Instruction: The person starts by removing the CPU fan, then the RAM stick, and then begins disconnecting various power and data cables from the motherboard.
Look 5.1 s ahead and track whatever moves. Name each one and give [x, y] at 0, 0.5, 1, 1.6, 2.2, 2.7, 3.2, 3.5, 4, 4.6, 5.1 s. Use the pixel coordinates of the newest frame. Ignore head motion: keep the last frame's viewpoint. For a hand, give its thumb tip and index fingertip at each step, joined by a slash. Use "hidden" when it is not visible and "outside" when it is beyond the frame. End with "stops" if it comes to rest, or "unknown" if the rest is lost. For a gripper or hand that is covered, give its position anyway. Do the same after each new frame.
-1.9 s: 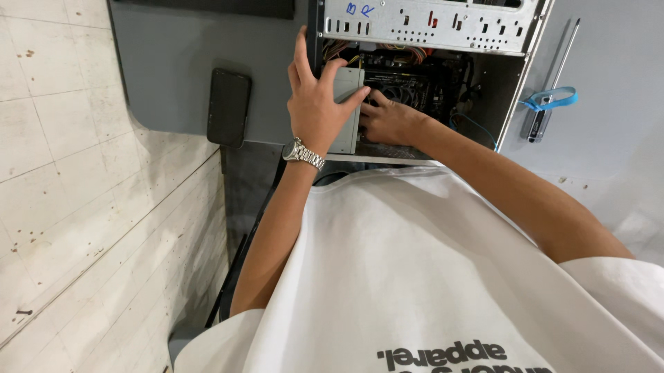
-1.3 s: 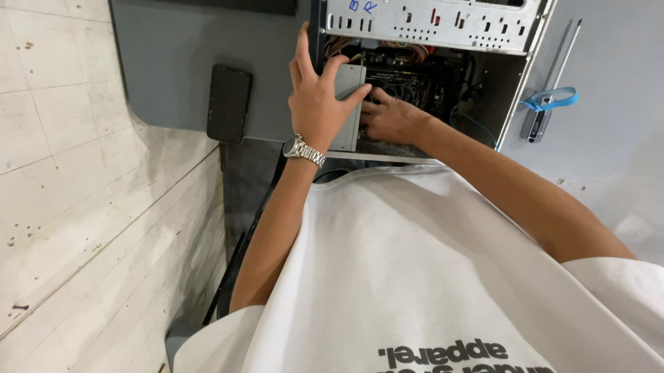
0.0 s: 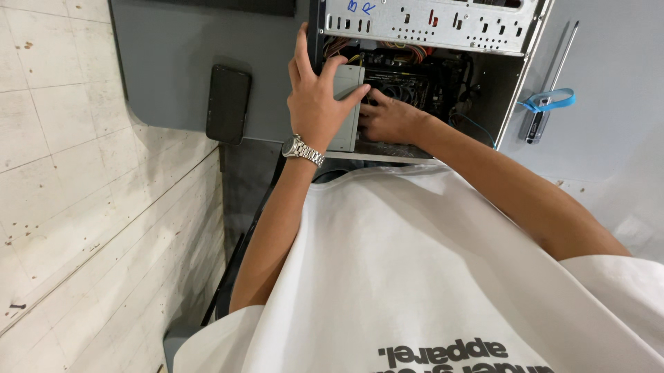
left hand: [368, 89]/[346, 69] [368, 90]/[345, 69] [367, 89]/[344, 69] [369, 87]/[351, 68] [365, 82]/[352, 65] [366, 83]/[350, 65] [366, 81]/[352, 65] [368, 81]/[351, 58] [397, 126]/[418, 75] [401, 127]/[413, 81] [390, 125]/[421, 82]
right hand: [377, 130]/[373, 137] [372, 130]/[372, 137] [374, 132]/[368, 137] [384, 141]/[389, 145] [384, 130]/[376, 134] [384, 135]/[375, 138] [384, 137]/[384, 139] [429, 145]/[421, 141] [528, 166]/[523, 158] [511, 168]/[506, 158] [517, 156]/[511, 146]

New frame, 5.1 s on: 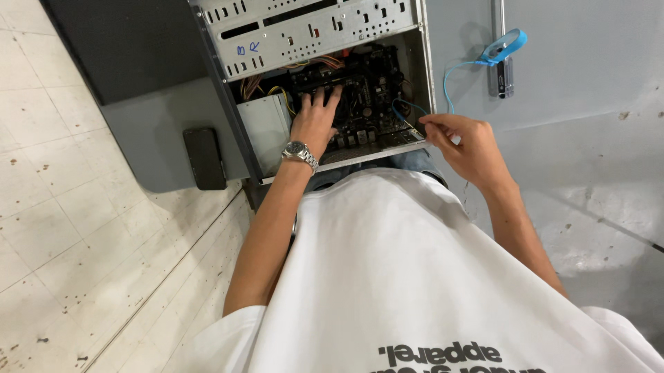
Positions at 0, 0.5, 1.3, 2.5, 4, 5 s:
blue anti-static wrist strap: [503, 48] [503, 48] [504, 48] [547, 230] [325, 333] outside
left hand: [332, 137]/[338, 91] [339, 137]/[339, 86] [230, 132]/[217, 111] [531, 273]/[546, 240] [405, 299]/[400, 292] [291, 344]/[272, 293]
right hand: [430, 134]/[424, 126] [429, 129]/[430, 128] [498, 42]/[528, 49] [534, 270]/[546, 257] [386, 367]/outside [407, 139]/[378, 130]

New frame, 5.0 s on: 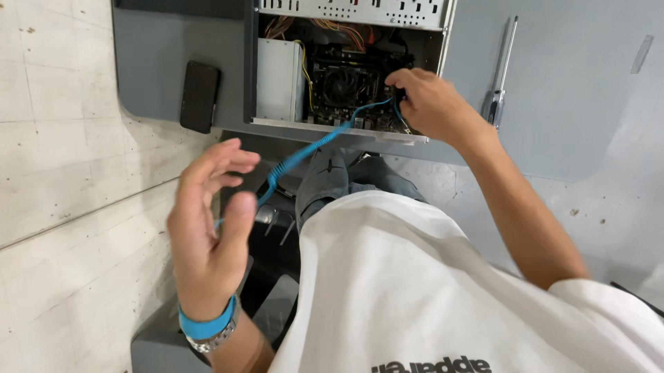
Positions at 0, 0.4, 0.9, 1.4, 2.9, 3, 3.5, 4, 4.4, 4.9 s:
blue anti-static wrist strap: [205, 322] [240, 270] [264, 259] [251, 219] [246, 175] [237, 173] [243, 191] [281, 209] [324, 194] [352, 184]
left hand: [254, 200]/[249, 157] [300, 218]/[310, 200] [319, 226]/[317, 226] [304, 179]/[308, 164] [298, 156]/[303, 142] [298, 152]/[303, 141] [303, 132]/[315, 123] [340, 152]/[347, 153] [374, 155]/[374, 154] [391, 146]/[387, 151]
right hand: [410, 108]/[386, 94] [397, 103]/[396, 104] [452, 149]/[437, 136] [420, 139]/[423, 138] [407, 125]/[413, 124] [392, 107]/[401, 108] [312, 149]/[316, 141] [342, 171]/[342, 176] [394, 171]/[386, 179] [411, 161]/[400, 169]

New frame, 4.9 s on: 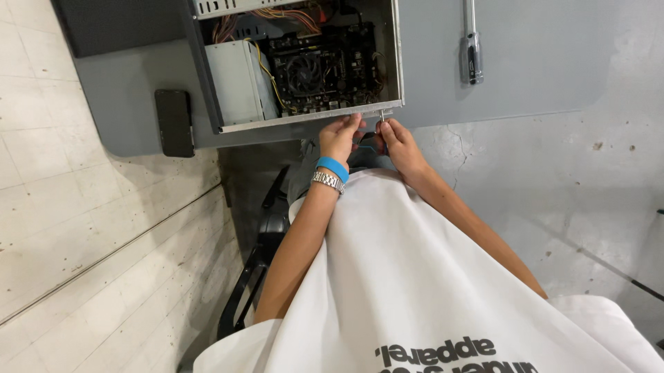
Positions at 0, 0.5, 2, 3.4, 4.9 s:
blue anti-static wrist strap: [333, 168] [262, 207] [133, 40] outside [248, 186]
left hand: [362, 119]/[361, 125] [300, 149]/[307, 150] outside outside [282, 96]/[291, 94]
right hand: [386, 129]/[376, 140] [401, 146]/[398, 146] [379, 120]/[382, 116] [379, 128]/[383, 125] [288, 94]/[269, 82]

